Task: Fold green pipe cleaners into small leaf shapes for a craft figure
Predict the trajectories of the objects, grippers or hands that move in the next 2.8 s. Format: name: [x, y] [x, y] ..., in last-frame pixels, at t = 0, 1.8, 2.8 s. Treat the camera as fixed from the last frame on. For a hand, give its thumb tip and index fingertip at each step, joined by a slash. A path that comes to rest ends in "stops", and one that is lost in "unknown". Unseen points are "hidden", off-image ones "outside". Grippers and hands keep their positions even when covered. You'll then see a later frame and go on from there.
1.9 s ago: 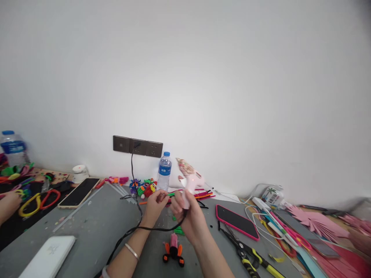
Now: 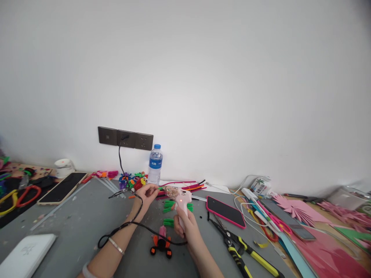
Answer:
pink hot glue gun: [181, 200] [108, 190] [89, 197]
small green pipe cleaner piece: [162, 189] [170, 197] hidden
right hand: [179, 205]/[172, 210] [112, 211]/[119, 188] [157, 196]/[152, 195]

